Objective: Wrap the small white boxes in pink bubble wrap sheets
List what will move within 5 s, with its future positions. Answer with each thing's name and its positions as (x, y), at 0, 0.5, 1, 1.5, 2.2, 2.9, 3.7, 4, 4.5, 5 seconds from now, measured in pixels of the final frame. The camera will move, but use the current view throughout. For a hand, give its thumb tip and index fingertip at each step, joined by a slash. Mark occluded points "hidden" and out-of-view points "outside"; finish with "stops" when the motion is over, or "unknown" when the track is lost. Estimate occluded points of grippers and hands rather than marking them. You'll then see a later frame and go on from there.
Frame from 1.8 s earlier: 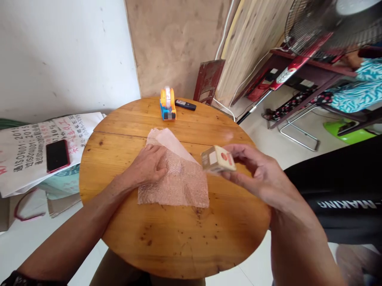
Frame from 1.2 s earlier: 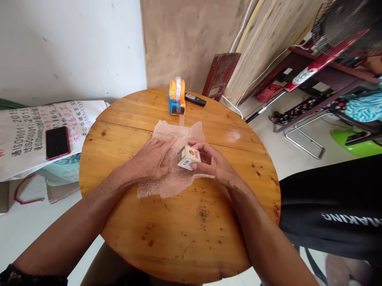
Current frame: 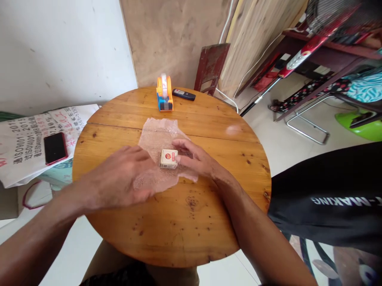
small white box with red logo: (169, 159) (171, 157) (172, 157) (172, 160) (169, 160) (167, 157) (168, 157) (168, 156) (173, 159) (178, 161)
pink bubble wrap sheet: (162, 157) (171, 146) (172, 146) (173, 150) (173, 148) (170, 148) (178, 147) (175, 146) (182, 145) (183, 151)
left hand: (152, 186)/(158, 171) (164, 161)/(164, 162) (170, 153)/(167, 157) (169, 156)/(167, 156) (172, 154)/(172, 152) (146, 153)/(142, 143) (166, 152)/(160, 153) (161, 145)/(153, 151) (169, 159)/(171, 160) (171, 161)/(173, 163)
right hand: (176, 159)/(171, 146) (187, 141)/(180, 149) (179, 156)/(183, 156) (180, 156)/(185, 156) (168, 167)/(172, 161) (172, 163)/(164, 159) (173, 161)/(166, 158) (173, 162)/(168, 163) (182, 168)/(171, 164) (202, 158)/(205, 153)

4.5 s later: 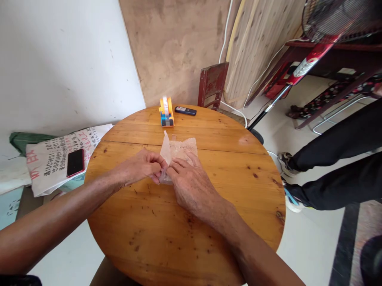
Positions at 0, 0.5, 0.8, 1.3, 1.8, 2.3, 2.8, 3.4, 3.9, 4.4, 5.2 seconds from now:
pink bubble wrap sheet: (178, 158) (180, 164) (179, 164) (176, 163) (171, 160) (170, 159) (172, 161) (174, 165) (175, 164) (174, 163) (176, 166)
left hand: (164, 171)/(167, 173) (168, 173)/(170, 175) (169, 174)/(172, 176) (170, 175)/(173, 178) (165, 176)/(178, 154) (169, 176)/(177, 159) (168, 175)/(178, 153) (170, 177)/(181, 162) (169, 177)/(180, 167) stops
right hand: (178, 181)/(167, 176) (198, 171)/(203, 165) (191, 173)/(204, 161) (181, 167)/(192, 153) (175, 167)/(175, 154) (179, 170)/(174, 152) (185, 146)/(174, 145) (177, 149)/(171, 149) (182, 141)/(183, 137) (181, 141)/(181, 141) (180, 146)/(179, 138)

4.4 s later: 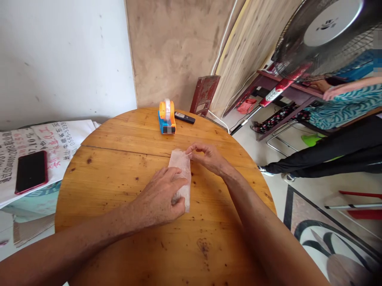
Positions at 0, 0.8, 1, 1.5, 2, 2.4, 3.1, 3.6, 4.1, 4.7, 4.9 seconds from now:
small white box with red logo: (181, 195) (181, 196) (180, 196) (180, 196) (180, 196) (180, 195) (178, 194) (176, 193) (181, 202) (181, 205) (177, 199)
pink bubble wrap sheet: (180, 180) (180, 181) (180, 181) (179, 181) (180, 180) (180, 177) (180, 175) (178, 187) (181, 202) (180, 199) (177, 192)
left hand: (178, 198)/(188, 185) (179, 197)/(188, 187) (178, 196)/(188, 188) (178, 196)/(188, 188) (178, 196)/(188, 189) (178, 196)/(183, 191) (176, 194)/(182, 183) (175, 191)/(169, 170) (170, 200)/(179, 192) (180, 200)/(181, 191) (181, 188)/(180, 185)
right hand: (188, 154)/(187, 154) (182, 156)/(180, 148) (182, 156)/(186, 145) (181, 159)/(184, 158) (182, 156)/(184, 151) (183, 154)/(182, 146) (186, 154)/(181, 141) (192, 186)/(187, 165) (187, 213)/(194, 186) (189, 197)/(191, 166) (187, 178)/(188, 156)

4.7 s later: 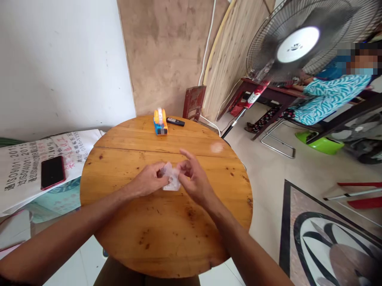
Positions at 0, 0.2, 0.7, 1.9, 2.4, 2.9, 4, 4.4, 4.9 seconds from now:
left hand: (171, 178)/(172, 174) (172, 171)/(172, 171) (172, 167)/(171, 169) (175, 169)/(173, 163) (177, 176)/(176, 168) (177, 176)/(178, 171) (170, 170)/(170, 172) stops
right hand: (176, 174)/(176, 152) (175, 161)/(177, 148) (177, 165)/(179, 149) (181, 163)/(181, 148) (179, 168)/(176, 153) (180, 161)/(178, 157) (175, 169)/(168, 170) (174, 170)/(167, 171) (175, 171)/(170, 174)

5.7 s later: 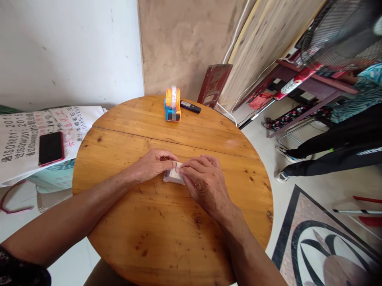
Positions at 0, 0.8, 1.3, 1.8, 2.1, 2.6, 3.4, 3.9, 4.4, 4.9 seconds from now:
small white box with red logo: (176, 173) (175, 174) (175, 173) (176, 173) (175, 173) (178, 172) (177, 173) (177, 172) (182, 183) (180, 190)
pink bubble wrap sheet: (175, 173) (174, 174) (174, 174) (174, 173) (175, 174) (177, 173) (175, 173) (176, 173) (182, 178) (181, 180)
left hand: (179, 165)/(180, 166) (179, 165)/(180, 165) (179, 165)/(181, 166) (179, 165)/(180, 166) (179, 165)/(180, 164) (177, 162)/(179, 160) (176, 161)/(175, 155) (174, 163)/(175, 162) (181, 184)/(187, 157) (181, 175)/(186, 164)
right hand: (182, 170)/(179, 175) (185, 171)/(180, 176) (185, 171)/(180, 175) (184, 171)/(179, 176) (186, 170)/(180, 171) (199, 165)/(195, 165) (186, 177)/(180, 170) (187, 167)/(183, 169) (202, 154)/(200, 158) (207, 146)/(208, 146)

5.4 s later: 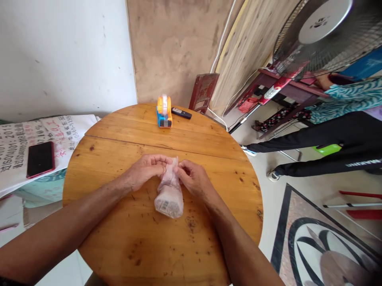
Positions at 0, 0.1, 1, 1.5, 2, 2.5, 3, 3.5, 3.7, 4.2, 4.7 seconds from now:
small white box with red logo: (169, 203) (169, 205) (169, 192) (170, 180) (170, 174) (169, 174) (217, 170) (220, 171) (220, 171) (220, 171) hidden
pink bubble wrap sheet: (169, 190) (170, 189) (173, 179) (170, 166) (173, 170) (166, 177) stops
left hand: (169, 171)/(172, 165) (167, 165)/(169, 161) (164, 175)/(166, 159) (152, 156)/(154, 145) (155, 153)/(159, 141) (152, 192)/(163, 162) (154, 195)/(162, 168) (153, 194)/(161, 170) (152, 193)/(160, 169) (168, 181)/(169, 172) (167, 199)/(180, 180)
right hand: (175, 169)/(180, 176) (183, 164)/(185, 172) (182, 167)/(176, 170) (184, 177)/(181, 174) (182, 222)/(179, 221) (174, 185)/(168, 165) (219, 175)/(218, 161) (175, 176)/(173, 167) (186, 172)/(187, 166) (191, 170)/(190, 167) (198, 168)/(198, 161)

